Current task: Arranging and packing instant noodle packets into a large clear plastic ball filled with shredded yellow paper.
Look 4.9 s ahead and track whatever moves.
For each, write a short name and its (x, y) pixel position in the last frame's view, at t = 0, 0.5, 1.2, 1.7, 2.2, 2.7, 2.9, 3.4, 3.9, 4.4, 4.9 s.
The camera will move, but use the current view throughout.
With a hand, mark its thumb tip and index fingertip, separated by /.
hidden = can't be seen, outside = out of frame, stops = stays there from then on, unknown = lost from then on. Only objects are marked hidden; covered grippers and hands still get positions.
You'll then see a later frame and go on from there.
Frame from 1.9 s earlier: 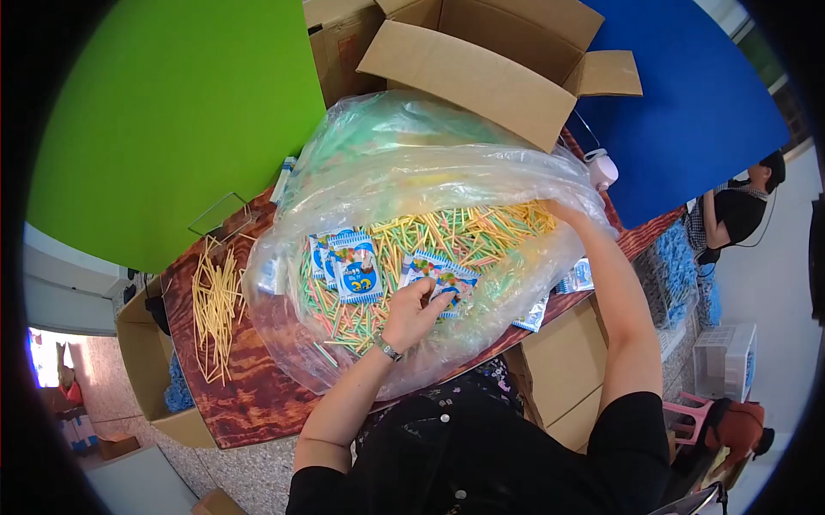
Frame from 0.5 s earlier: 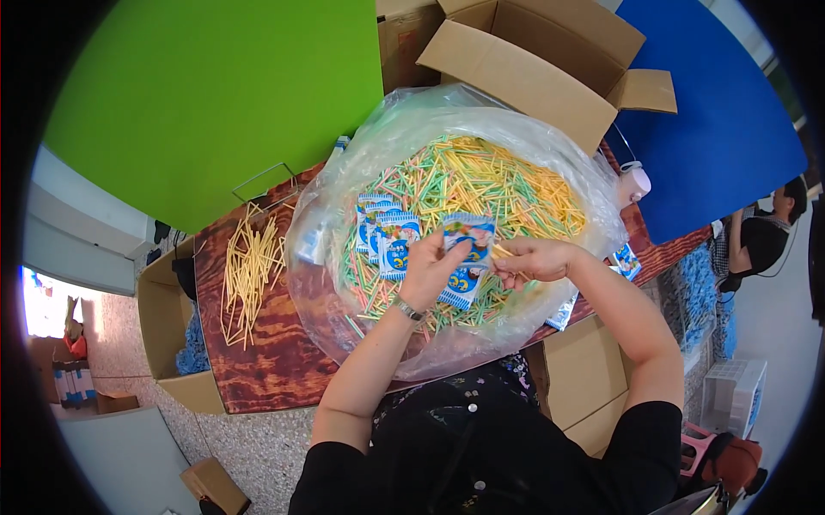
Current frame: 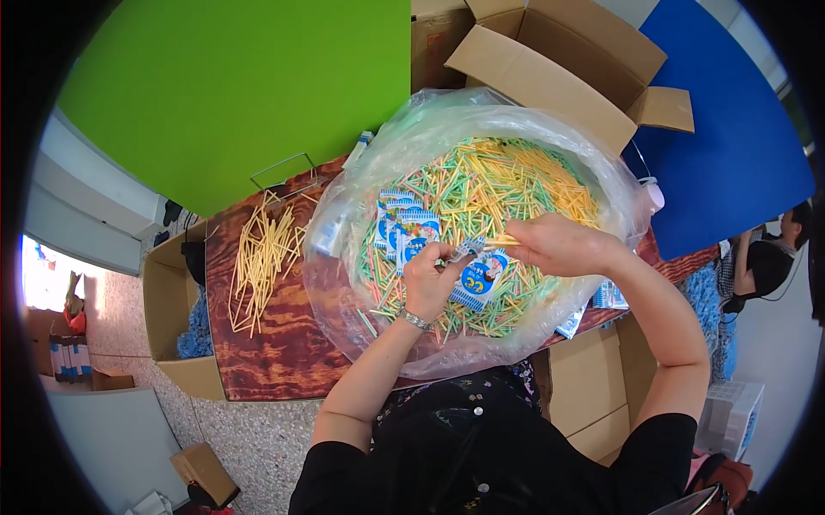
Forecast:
blue and white packet: (462, 252) (472, 255) (426, 263) (430, 256) stops
blue and white packet: (480, 278) (480, 278) (480, 278) (485, 264) (501, 262) (493, 263) (488, 262) (488, 263) (489, 263) (474, 258) (480, 253)
bunch of yellow candy straws: hidden hidden hidden hidden hidden hidden hidden hidden (579, 209) (521, 241) (502, 244)
left hand: (463, 258)/(453, 255) (467, 263)/(460, 251) (432, 271)/(431, 261) (427, 260)/(406, 239) (488, 270)/(477, 276) (487, 276)/(469, 279) (483, 276)/(467, 279) (486, 275)/(466, 278) (485, 273)/(471, 274) (474, 266)/(460, 261) (471, 264)/(469, 255)
right hand: (508, 256)/(518, 242) (515, 250)/(516, 243) (503, 253)/(505, 231) (504, 248)/(493, 232) (500, 256)/(503, 251) (578, 209)/(577, 196) (570, 218)/(569, 200) (568, 214)/(566, 197) (568, 198)/(566, 193) (517, 257)/(527, 256) (516, 259)/(531, 244)

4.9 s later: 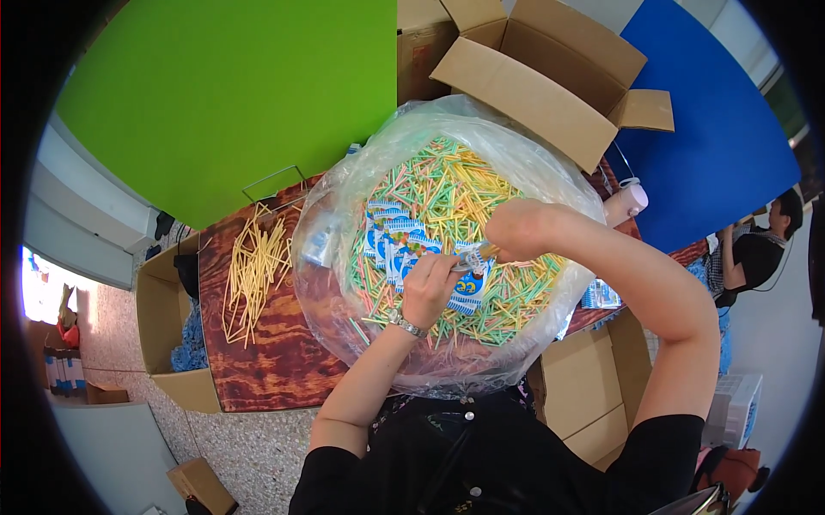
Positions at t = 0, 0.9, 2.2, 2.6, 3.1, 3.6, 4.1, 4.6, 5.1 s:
blue and white packet: (467, 257) (415, 273) (417, 255) (417, 255) (417, 255) (417, 255) (417, 255) (417, 255) hidden
blue and white packet: (469, 286) (467, 272) (468, 276) (469, 272) (468, 266) (454, 262) (452, 265) (438, 273) (419, 271)
bunch of yellow candy straws: hidden hidden hidden (555, 211) (524, 224) (486, 246) (461, 255) hidden hidden
left hand: (459, 269)/(456, 260) (409, 287)/(401, 276) (468, 283)/(455, 288) (467, 280)/(455, 282) (465, 274)/(450, 274) (458, 273)/(441, 273) (460, 276)/(452, 258) (458, 282)/(442, 262) (420, 287)/(410, 278)
right hand: (502, 263)/(516, 248) (477, 258)/(483, 247) (553, 227)/(551, 216) (552, 217)/(554, 211) (523, 234)/(529, 239) (497, 260)/(509, 247) (492, 270)/(493, 246) (453, 260)/(432, 244) (474, 266)/(481, 251)

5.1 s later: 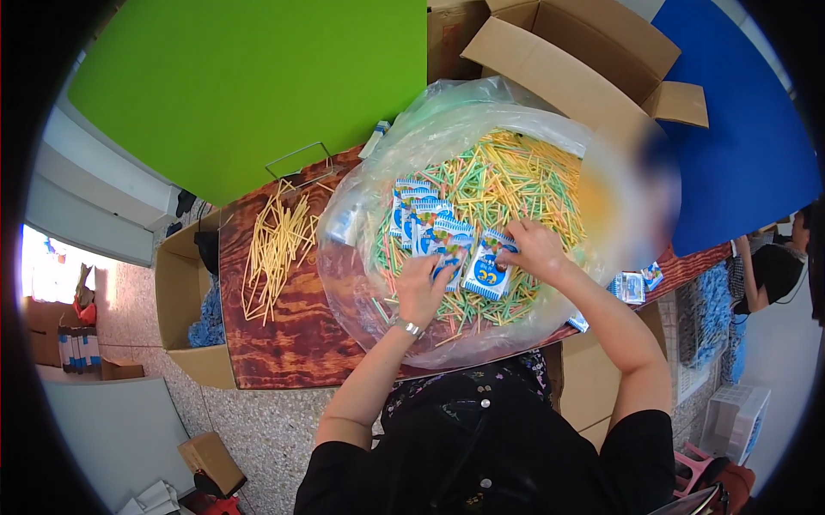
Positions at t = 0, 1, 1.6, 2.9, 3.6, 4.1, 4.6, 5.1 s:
blue and white packet: (446, 254) (451, 243) (447, 233) stops
blue and white packet: (491, 265) (494, 262) (507, 258) (501, 255) (485, 245) stops
bunch of yellow candy straws: hidden hidden hidden hidden (520, 229) (509, 235) (484, 237) hidden
left hand: (446, 269)/(437, 260) (481, 265)/(469, 235) (497, 267)/(484, 271) (503, 264)/(480, 269) (491, 257)/(474, 249) (485, 256)/(475, 250) (493, 259)/(482, 242) (490, 249)/(481, 234)
right hand: (503, 251)/(511, 236) (504, 256)/(508, 232) (510, 252)/(512, 245) (587, 193)/(577, 181) (544, 237)/(546, 225) (534, 241)/(533, 235) (510, 249)/(496, 229) (501, 226)/(488, 210)

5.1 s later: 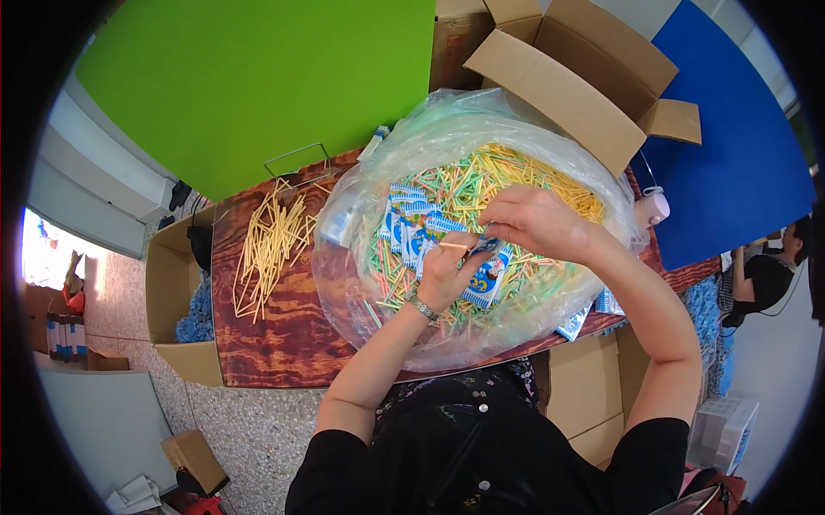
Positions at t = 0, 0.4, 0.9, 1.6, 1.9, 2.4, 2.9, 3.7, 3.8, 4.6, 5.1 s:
blue and white packet: (476, 251) (443, 263) (447, 257) (451, 242) (451, 242) (451, 242) (451, 242) hidden hidden hidden hidden
blue and white packet: (486, 277) (486, 277) (490, 266) (503, 261) (499, 260) (496, 256) (487, 255) (455, 244) (454, 243) (462, 256) (459, 257)
bunch of yellow candy straws: hidden hidden hidden hidden hidden hidden (538, 229) (529, 246) (530, 246) (508, 245) (486, 239)
left hand: (484, 255)/(476, 240) (435, 271)/(429, 266) (444, 258)/(429, 239) (494, 271)/(477, 276) (494, 273)/(480, 276) (493, 267)/(474, 275) (484, 261)/(471, 256) (457, 253)/(441, 267) (454, 254)/(440, 266) (457, 264)/(446, 256) (462, 265)/(453, 256)
right hand: (497, 232)/(484, 216) (502, 255)/(508, 239) (515, 247)/(512, 239) (572, 187)/(567, 178) (565, 165)/(565, 154) (572, 161)/(572, 154) (545, 245)/(552, 243) (537, 237)/(540, 236) (542, 237)/(544, 235) (523, 253)/(522, 240) (513, 242)/(506, 229)

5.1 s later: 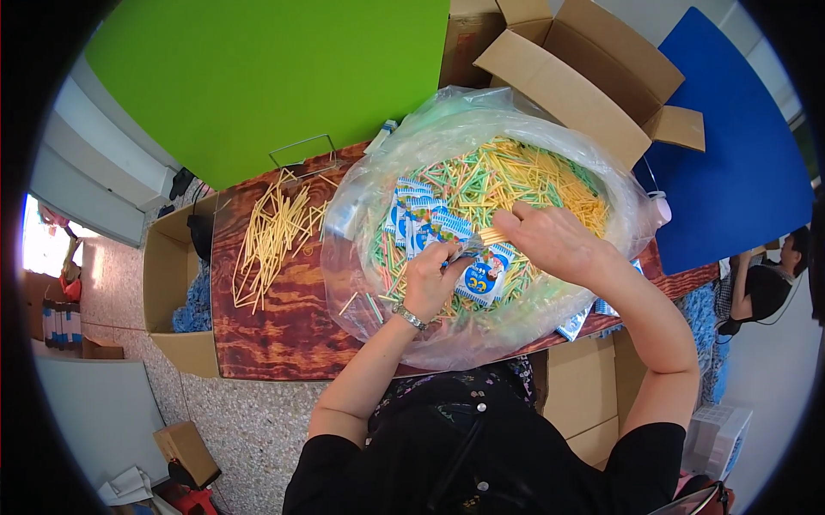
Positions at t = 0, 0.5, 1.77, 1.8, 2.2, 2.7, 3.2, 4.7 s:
blue and white packet: (464, 252) (472, 250) (442, 259) (443, 259) (448, 246) (448, 246) (448, 246) hidden
blue and white packet: (485, 276) (485, 276) (490, 268) (491, 267) (490, 271) (491, 264) (487, 268) (463, 260)
left hand: (466, 261)/(458, 252) (462, 257)/(462, 246) (438, 265)/(420, 243) (438, 264)/(421, 241) (483, 276)/(473, 282) (491, 276)/(475, 279) (481, 275)/(471, 274) (459, 267)/(456, 268)
right hand: (519, 239)/(512, 226) (516, 245)/(513, 236) (518, 248)/(521, 243) (519, 250)/(522, 245) (501, 267)/(506, 261) (574, 186)/(571, 178) (573, 171)/(572, 163) (569, 206)/(570, 213)

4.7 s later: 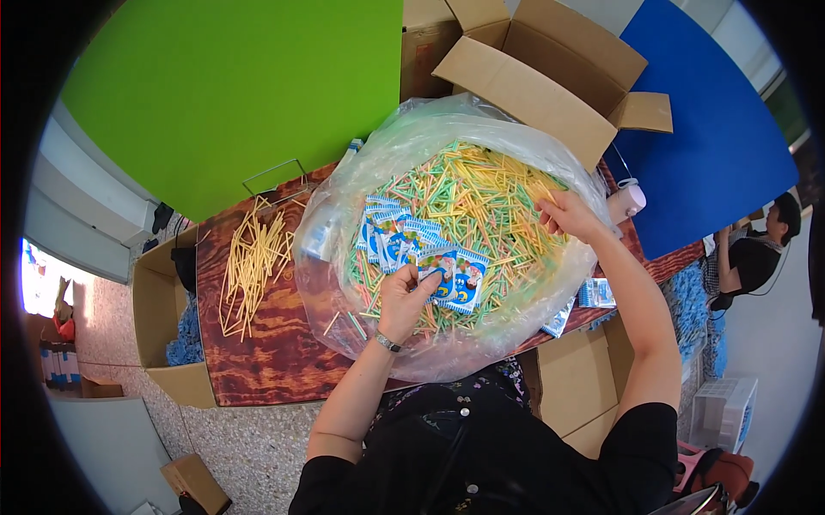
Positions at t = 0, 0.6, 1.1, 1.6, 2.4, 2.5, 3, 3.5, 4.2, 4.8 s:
blue and white packet: (438, 270) (433, 259) (432, 271) (432, 272) (433, 278) (433, 281) (425, 284) (407, 280) (414, 268) (403, 256)
bunch of yellow candy straws: (541, 198) (496, 252) (465, 273) (459, 264) (439, 269) (439, 269) hidden hidden hidden hidden
left hand: (435, 278)/(432, 279) (432, 267)/(432, 259) (426, 279)/(420, 274) (432, 280)/(421, 273) (446, 284)/(434, 270) (445, 286)/(432, 271) (433, 308)/(417, 285) (419, 295)/(394, 271) (424, 284)/(402, 261) (413, 272)/(379, 247)
right hand: (541, 205)/(543, 212) (504, 257)/(508, 253) (481, 263)/(485, 261) (475, 269)/(477, 259) (458, 274)/(447, 254) (461, 273)/(440, 239) (448, 285)/(447, 271) (425, 266)/(433, 238) (436, 251)/(433, 219) (411, 238)/(397, 215)

